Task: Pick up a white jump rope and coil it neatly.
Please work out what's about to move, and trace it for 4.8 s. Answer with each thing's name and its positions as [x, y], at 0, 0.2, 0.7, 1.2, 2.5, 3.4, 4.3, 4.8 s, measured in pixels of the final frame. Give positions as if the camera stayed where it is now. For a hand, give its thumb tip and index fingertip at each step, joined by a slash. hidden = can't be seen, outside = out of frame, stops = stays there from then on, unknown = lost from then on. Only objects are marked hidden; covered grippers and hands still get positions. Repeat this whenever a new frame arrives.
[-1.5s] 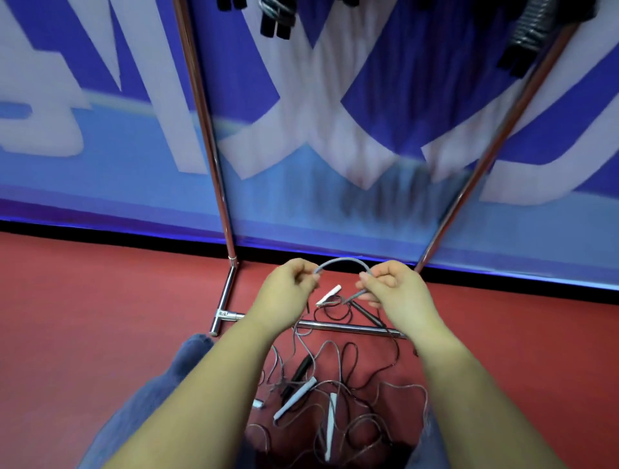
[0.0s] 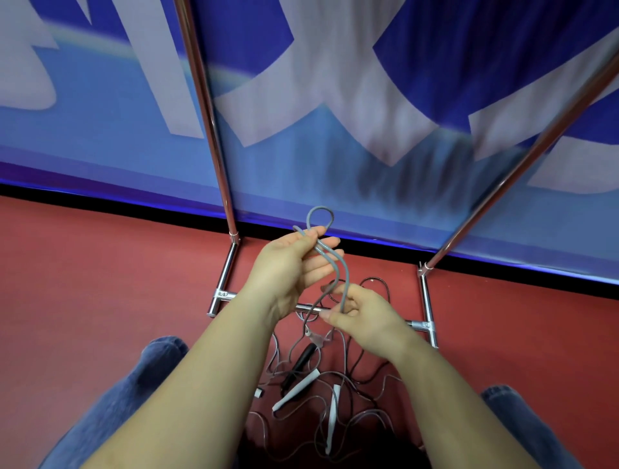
white-handled jump rope with gray cord: [331, 255] [327, 255] [307, 249] [355, 247] [345, 297] [296, 315] [323, 264] [300, 303]
left hand: [317, 230]/[328, 229] [313, 227]/[324, 227] [279, 219]/[287, 217] [301, 239]/[304, 251] [358, 309]/[341, 319] [342, 244]/[332, 267] [342, 263]/[344, 279] [310, 233]/[318, 243]
right hand: [318, 312]/[318, 298] [319, 307]/[320, 306] [328, 314]/[337, 322] [352, 272]/[346, 276] [366, 270]/[355, 274] [337, 309]/[346, 321] [416, 232]/[392, 241] [322, 315]/[328, 300]

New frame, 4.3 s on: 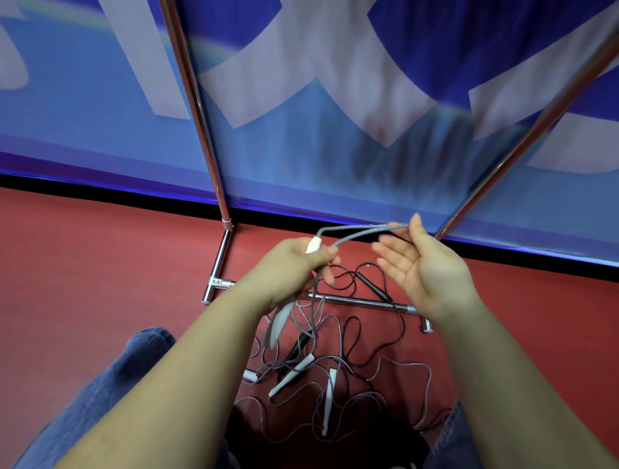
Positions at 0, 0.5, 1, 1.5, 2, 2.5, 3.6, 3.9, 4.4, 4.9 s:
white-handled jump rope with gray cord: [315, 250] [292, 290] [288, 291] [304, 298] [307, 286] [306, 315] [321, 276] [301, 310] [324, 291] [330, 290]
left hand: [335, 248]/[337, 264] [301, 217]/[310, 227] [312, 225]/[323, 240] [325, 251]/[329, 258] [303, 221]/[313, 226] [338, 286]/[346, 290] [335, 282]/[331, 292] [320, 263]/[326, 264] [320, 238]/[331, 236] [329, 293]/[333, 297]
right hand: [412, 215]/[387, 224] [315, 301]/[322, 286] [357, 247]/[354, 248] [358, 255]/[354, 243] [320, 320]/[311, 314] [371, 241]/[367, 240] [368, 242]/[359, 246] [351, 273]/[341, 261] [338, 315]/[325, 304] [341, 266]/[341, 264]

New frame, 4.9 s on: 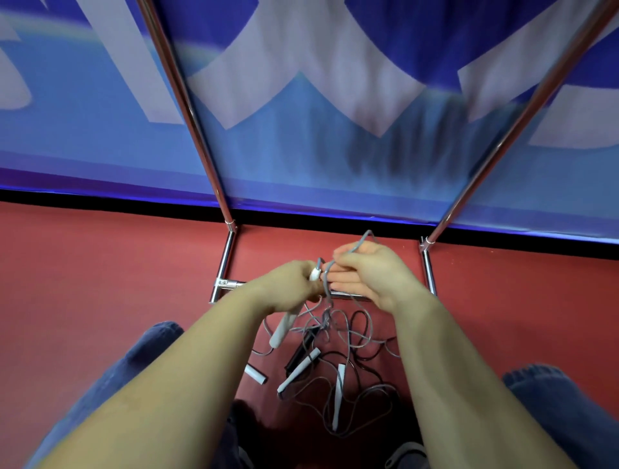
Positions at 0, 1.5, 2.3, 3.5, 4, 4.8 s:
white-handled jump rope with gray cord: [323, 282] [292, 306] [283, 310] [284, 313] [291, 301] [303, 278]
left hand: [324, 286]/[327, 290] [318, 264]/[320, 267] [319, 272]/[318, 277] [315, 278]/[323, 280] [316, 256]/[319, 259] [311, 290]/[310, 290]
right hand: [333, 258]/[332, 255] [336, 260]/[332, 245] [346, 217]/[334, 222] [352, 217]/[342, 223] [353, 209]/[340, 214] [327, 238]/[320, 239]

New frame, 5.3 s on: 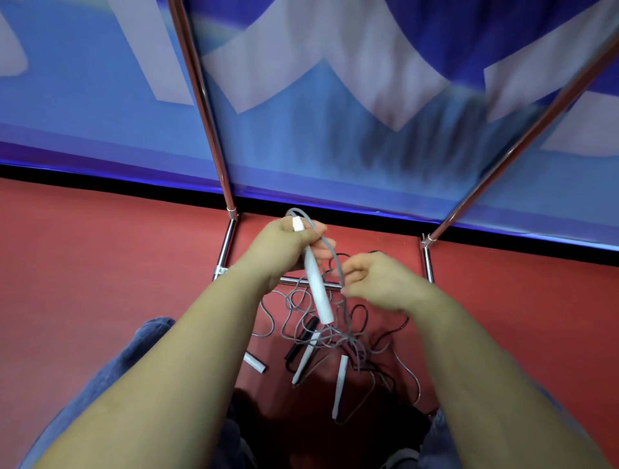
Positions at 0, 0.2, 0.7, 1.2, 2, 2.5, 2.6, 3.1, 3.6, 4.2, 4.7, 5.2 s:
white-handled jump rope with gray cord: [316, 280] [321, 271] [308, 295] [327, 271] [314, 280] [320, 276] [317, 270] [322, 264] [321, 248] [325, 265] [318, 271] [325, 258]
left hand: [322, 230]/[326, 231] [321, 220]/[331, 216] [329, 259]/[334, 260] [320, 217]/[333, 212] [327, 241]/[333, 237] [324, 226]/[328, 223] [316, 219]/[319, 215] [315, 213]/[321, 208] [301, 192]/[308, 186] [336, 255]/[338, 255] [325, 218]/[325, 219] [316, 197]/[319, 198]
right hand: [343, 290]/[333, 280] [338, 267]/[344, 278] [369, 212]/[363, 212] [332, 272]/[335, 275] [357, 215]/[354, 213] [338, 263]/[340, 248] [358, 261]/[356, 258] [337, 264]/[328, 237] [350, 254]/[359, 271] [367, 208]/[357, 220] [343, 273]/[333, 262] [343, 274]/[350, 283]

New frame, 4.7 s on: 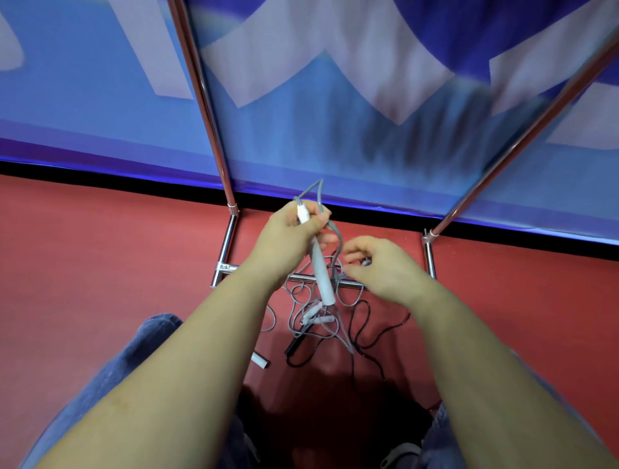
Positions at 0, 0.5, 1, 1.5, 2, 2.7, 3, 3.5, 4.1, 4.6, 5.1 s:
white-handled jump rope with gray cord: [320, 267] [328, 254] [326, 257] [325, 267] [328, 271] [335, 299] [328, 304] [353, 255] [359, 236] [336, 202] [297, 191]
left hand: [327, 214]/[327, 214] [318, 192]/[321, 193] [339, 262]/[338, 263] [323, 208]/[328, 208] [313, 207]/[325, 204] [355, 255]/[374, 258] [357, 276]/[379, 273] [363, 271]/[367, 281] [361, 259]/[364, 267] [342, 217]/[354, 227] [302, 206]/[298, 220]
right hand: [345, 268]/[335, 258] [345, 270]/[352, 279] [354, 220]/[350, 226] [330, 275]/[321, 261] [335, 238]/[337, 236] [365, 212]/[351, 201] [348, 229]/[345, 250] [418, 188]/[407, 214] [425, 186]/[403, 211] [362, 215]/[350, 249] [334, 244]/[339, 276]

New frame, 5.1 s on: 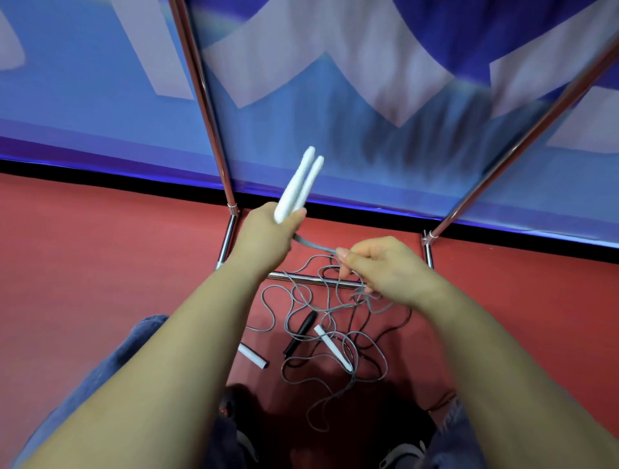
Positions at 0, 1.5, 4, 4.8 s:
white-handled jump rope with gray cord: [297, 193] [380, 257] hidden hidden
left hand: [302, 208]/[298, 222] [374, 310]/[377, 296] unknown
right hand: [333, 246]/[339, 278] [392, 213]/[373, 230] unknown

